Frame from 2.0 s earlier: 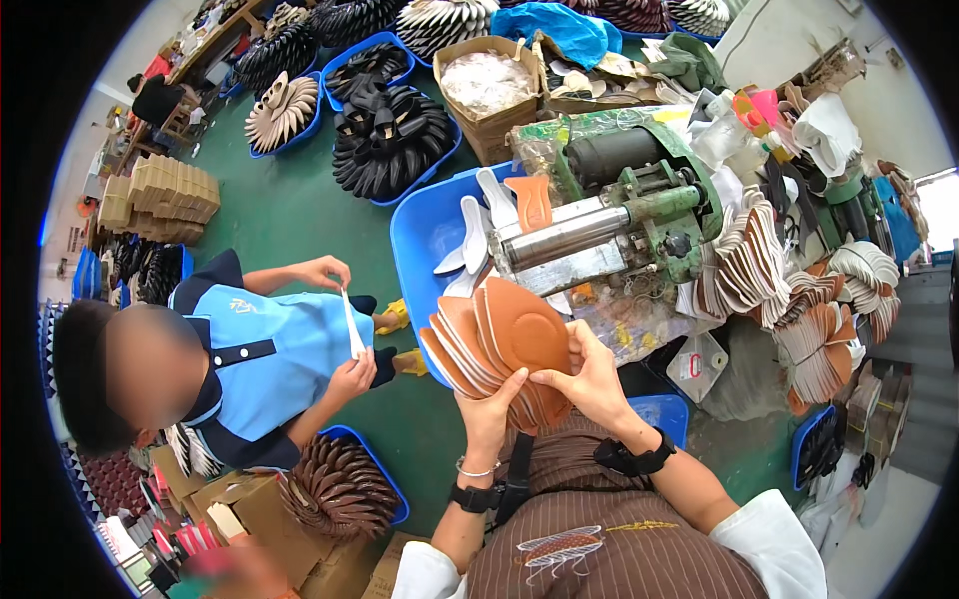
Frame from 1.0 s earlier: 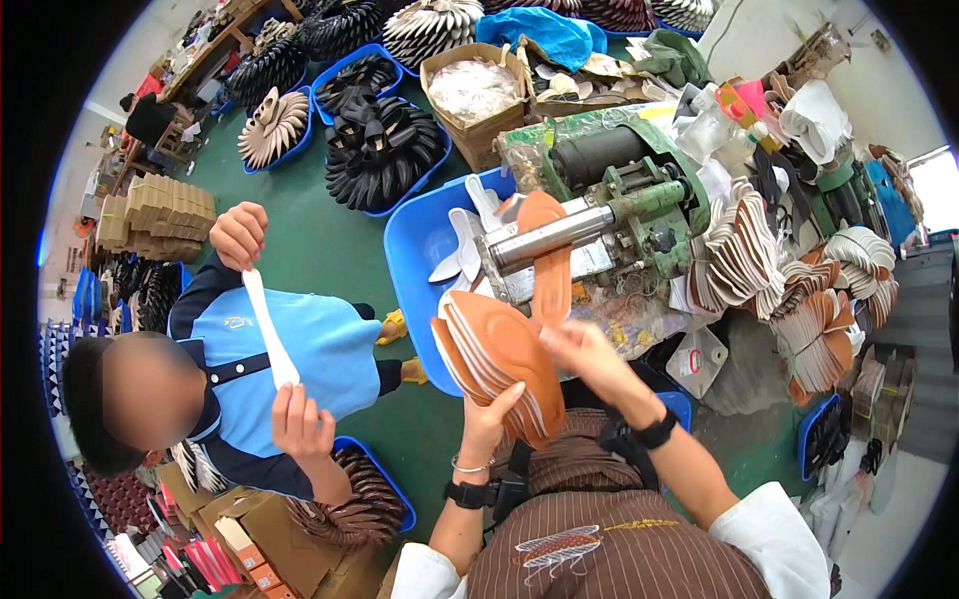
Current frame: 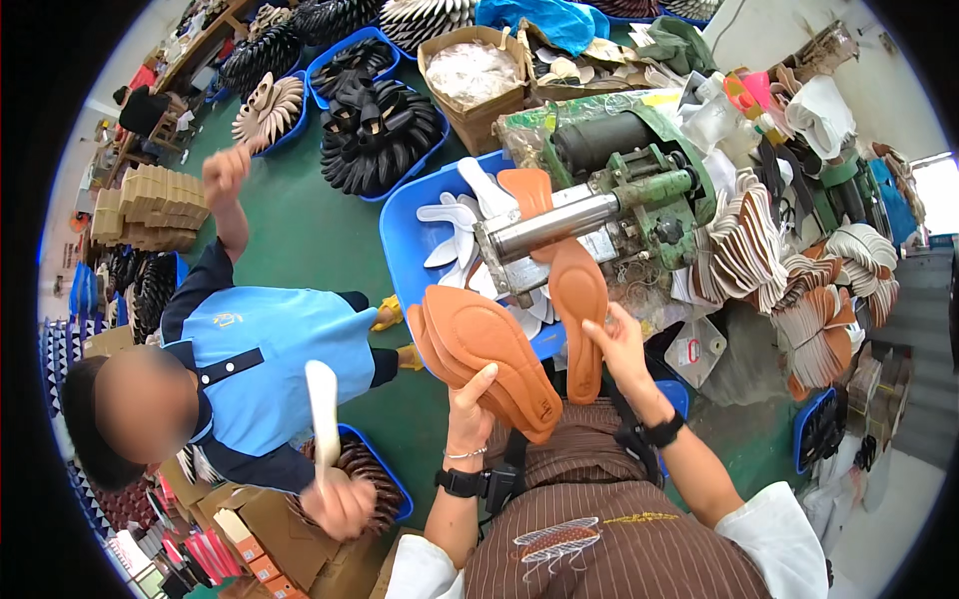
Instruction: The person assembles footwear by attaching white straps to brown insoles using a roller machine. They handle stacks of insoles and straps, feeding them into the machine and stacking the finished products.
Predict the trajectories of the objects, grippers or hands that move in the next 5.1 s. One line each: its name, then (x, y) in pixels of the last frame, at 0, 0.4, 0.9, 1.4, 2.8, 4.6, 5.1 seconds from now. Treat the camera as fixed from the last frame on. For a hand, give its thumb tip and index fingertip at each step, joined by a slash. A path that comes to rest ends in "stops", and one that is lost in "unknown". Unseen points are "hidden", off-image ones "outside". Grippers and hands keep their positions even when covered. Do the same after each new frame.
small stack of brown insoles: (482, 356) (486, 354) (494, 345) (509, 342) (489, 349) (498, 364) (491, 364)
brown insole: (578, 311) (523, 192) hidden hidden hidden hidden hidden
brown insole: hidden (581, 310) (527, 198) hidden hidden hidden hidden
left hand: (492, 369)/(480, 338) (510, 354)/(492, 328) (510, 340)/(489, 321) (480, 317)/(496, 308) (464, 330)/(497, 319) (450, 348)/(478, 334) (421, 330)/(450, 320)
right hand: (584, 318)/(584, 299) (584, 326)/(582, 321) (545, 370)/(550, 368) (573, 368)/(574, 362) (603, 313)/(602, 310) (521, 413)/(533, 365) (540, 407)/(535, 405)

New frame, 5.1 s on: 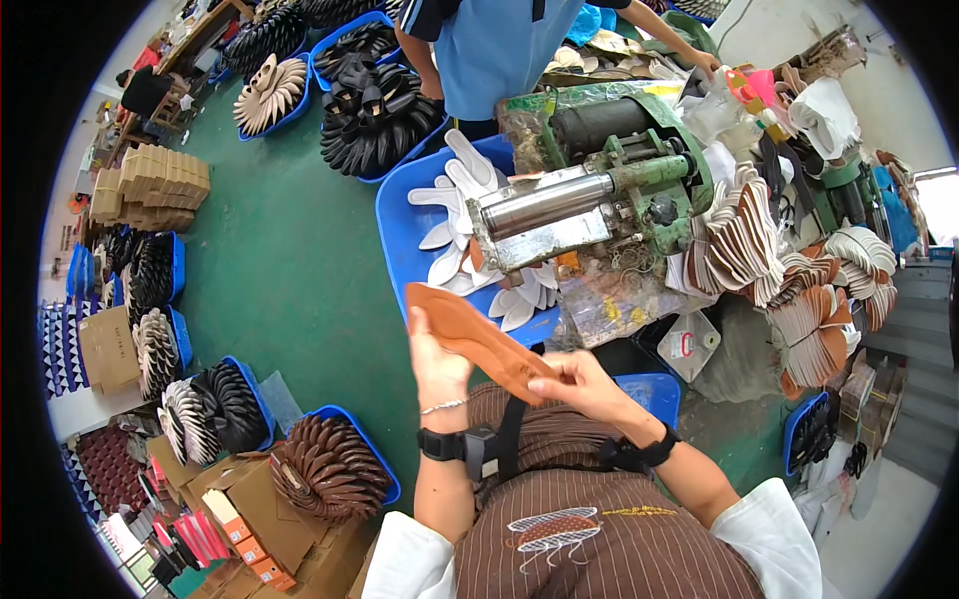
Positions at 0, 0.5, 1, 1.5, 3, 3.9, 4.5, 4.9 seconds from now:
small stack of brown insoles: (479, 341) (502, 324) (488, 331) (513, 351) hidden hidden hidden hidden
thick stack of brown insoles: (740, 235) (740, 235) (740, 235) (740, 235) (771, 239) (786, 215) (775, 251) (679, 251)
left hand: (411, 306)/(441, 297) (461, 299)/(470, 281) (461, 308)/(476, 288) (473, 308)/(473, 300) (790, 281)/(767, 230) (754, 259)/(739, 232) (785, 242)/(733, 212) (759, 314)/(670, 243)
right hand: (528, 386)/(523, 384) (547, 356)/(543, 351) (569, 270)/(559, 271) (536, 372)/(545, 381) (809, 274)/(816, 240) (806, 223)/(832, 223) (840, 273)/(801, 247) (754, 331)/(765, 245)

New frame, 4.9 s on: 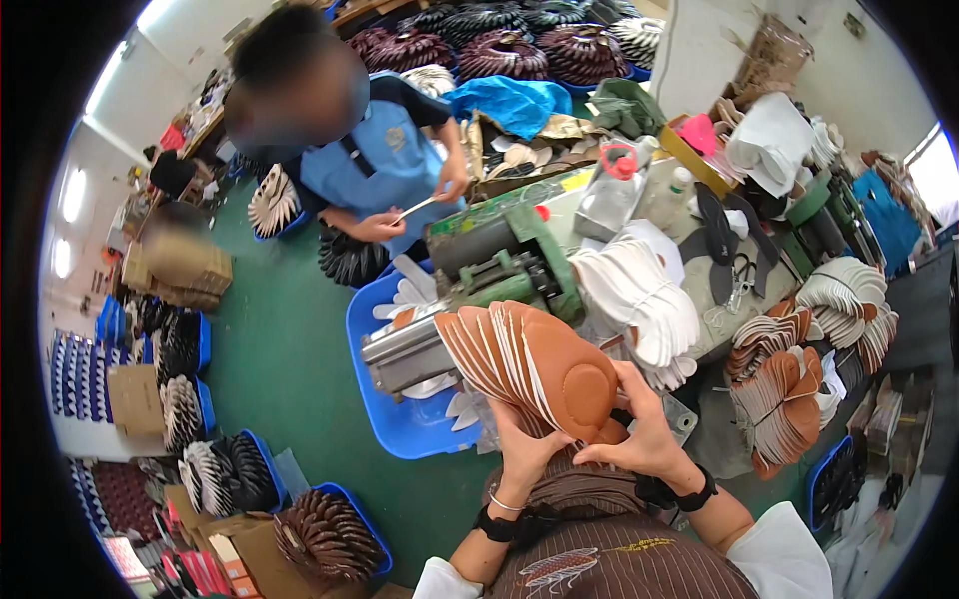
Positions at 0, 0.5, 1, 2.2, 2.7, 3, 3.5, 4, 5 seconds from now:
thick stack of brown insoles: (532, 367) (437, 419) (354, 457) (390, 423) (376, 448) (382, 447) (388, 430) (388, 425) (395, 433)
brown insole: hidden hidden hidden hidden (460, 392) (404, 304) hidden hidden hidden
brown insole: hidden hidden hidden hidden hidden (428, 411) (369, 319) hidden hidden
left hand: (582, 434)/(502, 366) (429, 462)/(395, 425) (328, 468)/(329, 450) (371, 457)/(374, 424) (347, 460)/(364, 432) (357, 463)/(378, 432) (384, 455)/(381, 425) (391, 455)/(394, 424) (403, 456)/(395, 429)
right hand: (575, 452)/(598, 357) (457, 453)/(464, 412) (472, 428)/(472, 407) (400, 446)/(407, 427) (458, 409)/(459, 391) (447, 412)/(450, 397) (387, 461)/(398, 416) (395, 460)/(397, 440) (400, 429)/(404, 414)

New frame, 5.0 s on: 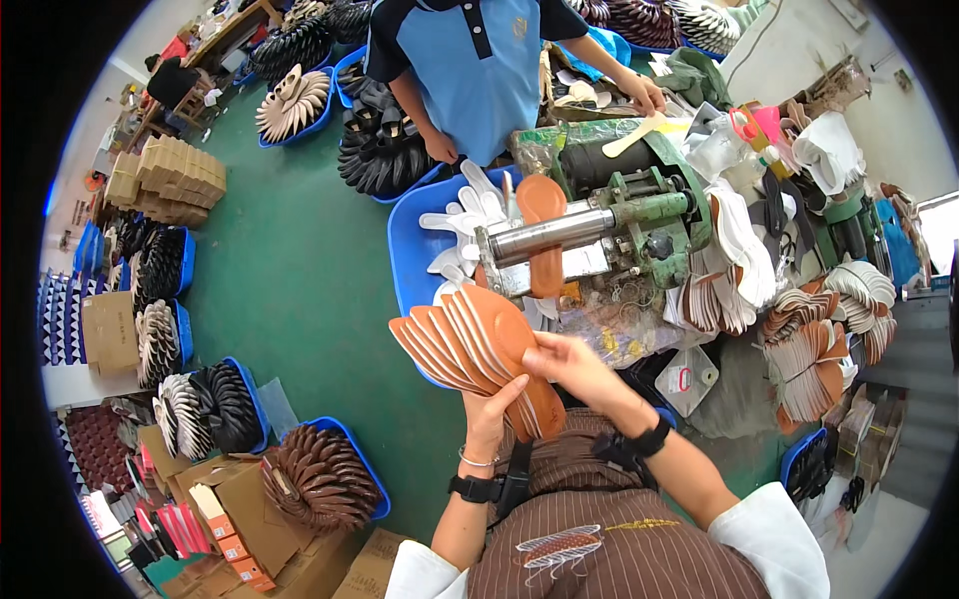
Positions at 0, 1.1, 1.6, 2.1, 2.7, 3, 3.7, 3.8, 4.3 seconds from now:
brown insole: hidden (577, 332) (566, 284) hidden hidden hidden hidden hidden hidden
brown insole: hidden hidden hidden hidden (548, 330) (567, 315) hidden hidden hidden
brown insole: hidden hidden hidden hidden hidden hidden (569, 319) (568, 289) hidden
left hand: (518, 380)/(499, 347) (493, 388)/(487, 355) (513, 392)/(503, 356) (532, 370)/(510, 344) (511, 363)/(497, 341) (487, 386)/(486, 340) (515, 377)/(500, 349) (517, 378)/(508, 351) (526, 375)/(519, 351)
right hand: (530, 344)/(523, 328) (579, 332)/(578, 315) (571, 292)/(567, 285) (536, 366)/(540, 345) (555, 363)/(563, 350) (568, 329)/(575, 322) (571, 317)/(566, 312) (572, 296)/(567, 293) (559, 304)/(553, 301)

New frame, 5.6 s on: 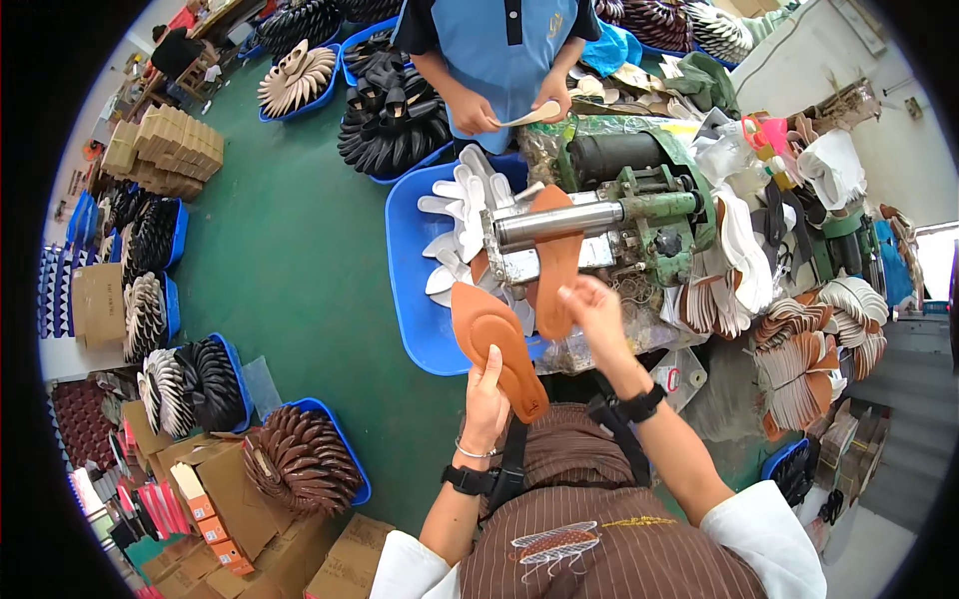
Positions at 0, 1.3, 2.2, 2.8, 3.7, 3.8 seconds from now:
tied bundle of white-backed insoles: (742, 252) (765, 248) (827, 334) (801, 330) (747, 323) (745, 323)
loose white-backed insoles: hidden hidden (839, 294) (839, 294) (762, 248) (759, 247)
left hand: (490, 347)/(507, 331) (658, 324)/(647, 308) (783, 380)/(772, 318) (755, 388)/(738, 336) (696, 399)/(656, 355) (694, 399)/(654, 355)
right hand: (558, 296)/(554, 292) (719, 283)/(717, 287) (754, 315)/(747, 306) (735, 299)/(730, 294) (735, 267)/(749, 252) (724, 270)/(739, 253)

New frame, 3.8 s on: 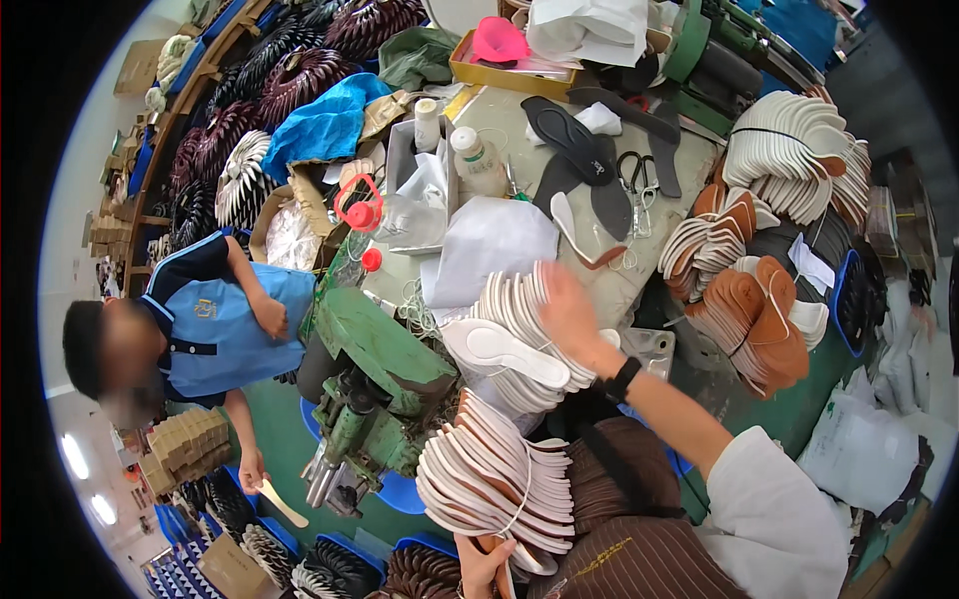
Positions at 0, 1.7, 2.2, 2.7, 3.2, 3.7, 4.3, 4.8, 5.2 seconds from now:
tied bundle of white-backed insoles: (494, 482) (490, 485) (519, 377) (479, 302) stops
tied bundle of white-backed insoles: (524, 332) (546, 341) (661, 294) (633, 357) (487, 461) (460, 495) (482, 499) (473, 491) (440, 510)
left hand: (511, 540)/(470, 502) (519, 535)/(480, 509) (517, 434)/(487, 392) (552, 418)/(513, 371) (528, 465)/(499, 433) (496, 480)/(488, 443) (493, 484)/(489, 449) (511, 483)/(491, 451) (505, 499)/(476, 474)
right hand: (547, 303)/(550, 267) (567, 340)/(589, 280) (659, 314)/(724, 243) (660, 372)/(732, 298) (549, 447)/(592, 361) (516, 484)/(566, 389) (524, 483)/(541, 434) (528, 478)/(554, 417) (498, 481)/(502, 410)

